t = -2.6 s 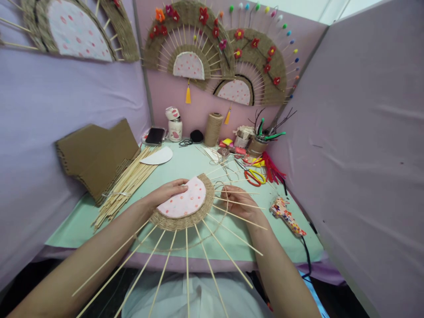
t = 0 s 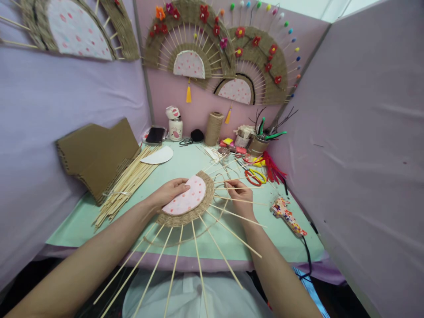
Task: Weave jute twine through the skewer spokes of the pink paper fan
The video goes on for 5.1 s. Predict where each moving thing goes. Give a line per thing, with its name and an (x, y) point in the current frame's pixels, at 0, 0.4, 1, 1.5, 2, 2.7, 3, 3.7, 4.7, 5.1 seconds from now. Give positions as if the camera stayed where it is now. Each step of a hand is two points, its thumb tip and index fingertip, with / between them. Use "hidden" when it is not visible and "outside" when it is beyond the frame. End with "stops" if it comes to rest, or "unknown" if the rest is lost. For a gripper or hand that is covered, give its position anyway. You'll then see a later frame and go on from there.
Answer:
pink paper fan with skewer spokes: (187, 200) (188, 200) (187, 200) (187, 202) (187, 200) (184, 193) (185, 189) (185, 191) (185, 196) (184, 196)
floral hot glue gun: (286, 215) (286, 215) (286, 215) (286, 215) (286, 215) (286, 215) (286, 215) (292, 204) (228, 167) (225, 167)
left hand: (193, 187)/(193, 185) (193, 187)/(194, 184) (192, 186)/(194, 184) (192, 188)/(195, 185) (192, 186)/(193, 183) (187, 180)/(188, 177) (185, 178)/(186, 175) (185, 180)/(187, 176) (188, 182)/(190, 180) (188, 183)/(190, 179)
right hand: (227, 183)/(224, 184) (227, 183)/(225, 184) (227, 184)/(225, 184) (226, 186)/(224, 181) (231, 183)/(232, 180) (245, 188)/(246, 186) (289, 202)/(291, 199) (287, 209)/(288, 207) (231, 169)/(239, 180) (228, 169)/(238, 180)

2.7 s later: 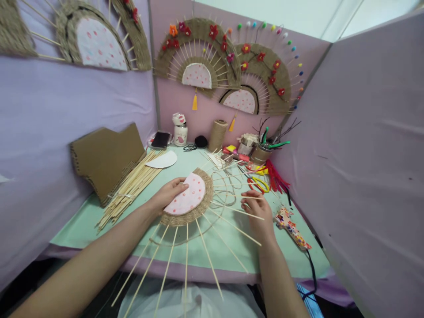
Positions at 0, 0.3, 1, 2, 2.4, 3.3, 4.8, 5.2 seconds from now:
floral hot glue gun: (290, 226) (290, 226) (296, 215) (234, 175) (232, 175) (234, 176) (238, 178) (275, 179)
right hand: (248, 196)/(249, 193) (293, 213)/(295, 209) (291, 220)/(291, 218) (236, 177)/(242, 188) (232, 177)/(241, 187) (232, 178)/(244, 188) (233, 181)/(245, 190) (272, 183)/(283, 195)

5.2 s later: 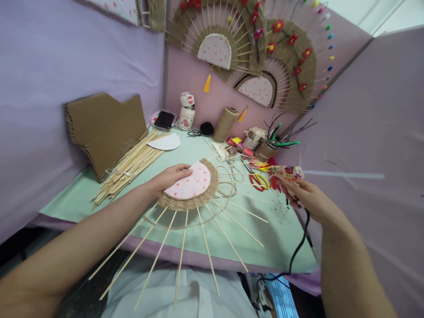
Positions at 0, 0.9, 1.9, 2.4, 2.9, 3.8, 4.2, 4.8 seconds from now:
pink paper fan with skewer spokes: (190, 185) (192, 192) (192, 192) (192, 190) (192, 190) (191, 193) stops
floral hot glue gun: (287, 178) (283, 218) stops
jute twine strand: (227, 182) (237, 183) stops
left hand: (197, 172)/(196, 171) (198, 177)/(201, 175) (200, 178)/(201, 176) (199, 177)/(201, 175) (200, 176)/(200, 175) (199, 179)/(200, 177) stops
right hand: (282, 181)/(290, 194) (226, 180)/(222, 174) (234, 177)/(231, 178) (232, 178)/(230, 180) (233, 177)/(230, 179) (231, 180)/(230, 177) (232, 180)/(233, 179) (233, 179)/(233, 179)

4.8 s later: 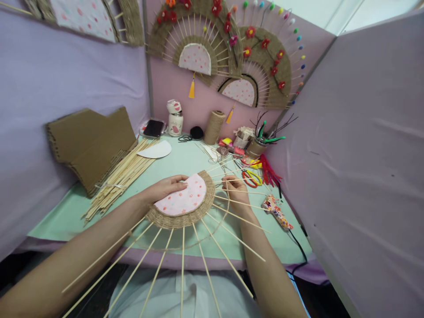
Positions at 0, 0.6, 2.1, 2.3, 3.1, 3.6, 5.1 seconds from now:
pink paper fan with skewer spokes: (183, 200) (183, 200) (181, 200) (180, 198) (190, 205) (191, 202) (183, 185)
floral hot glue gun: (276, 212) (276, 212) (276, 212) (276, 212) (276, 212) (276, 212) (285, 191)
jute twine strand: (225, 185) (223, 185) (223, 184) (224, 186) (225, 174) stops
left hand: (190, 185)/(192, 183) (189, 185)/(192, 182) (186, 187)/(192, 184) (185, 185)/(190, 182) (199, 189)/(201, 192) (205, 179)/(206, 181) (196, 159)/(197, 161)
right hand: (223, 180)/(224, 180) (221, 181)/(221, 181) (221, 183)/(221, 179) (225, 181)/(226, 173) (255, 174)/(232, 169) (256, 173)/(235, 168) (284, 195)/(280, 194)

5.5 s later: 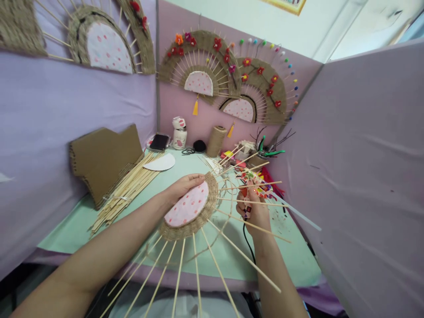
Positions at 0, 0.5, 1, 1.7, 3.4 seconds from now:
floral hot glue gun: (250, 187) (240, 186) stops
right hand: (248, 188)/(242, 191) (235, 192)/(230, 193) (234, 193)/(230, 194) (233, 194)/(228, 197) (233, 194)/(229, 199)

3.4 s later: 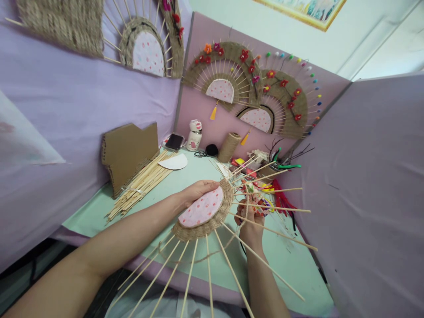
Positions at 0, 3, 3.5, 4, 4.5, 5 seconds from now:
floral hot glue gun: (254, 196) (286, 241) stops
jute twine strand: (243, 194) hidden (245, 195) (249, 190) (253, 187) (253, 188)

